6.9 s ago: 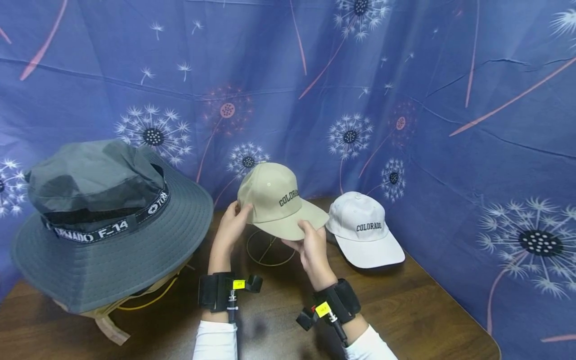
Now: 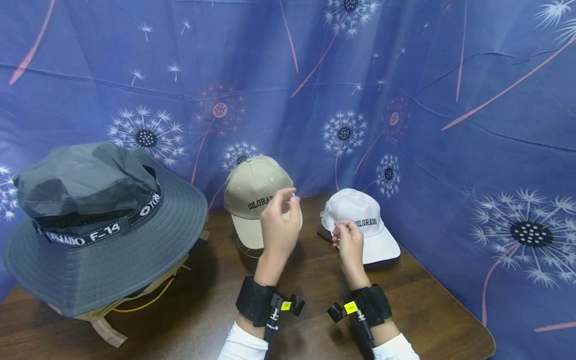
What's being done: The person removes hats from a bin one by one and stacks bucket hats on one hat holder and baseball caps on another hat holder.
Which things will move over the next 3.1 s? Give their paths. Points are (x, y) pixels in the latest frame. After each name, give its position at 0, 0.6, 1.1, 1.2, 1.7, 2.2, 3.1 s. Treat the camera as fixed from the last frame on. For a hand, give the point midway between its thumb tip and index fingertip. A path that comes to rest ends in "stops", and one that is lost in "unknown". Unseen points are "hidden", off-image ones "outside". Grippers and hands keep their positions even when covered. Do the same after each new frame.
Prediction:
white Colorado baseball cap: (362, 223) (357, 225) (358, 225) (358, 223) (357, 215) (355, 199) (327, 164)
left hand: (300, 195) (344, 241) (350, 247) (349, 246) (346, 238) (341, 222) (309, 187)
right hand: (343, 226) (387, 225) (397, 234) (398, 236) (395, 231) (391, 212) (368, 180)

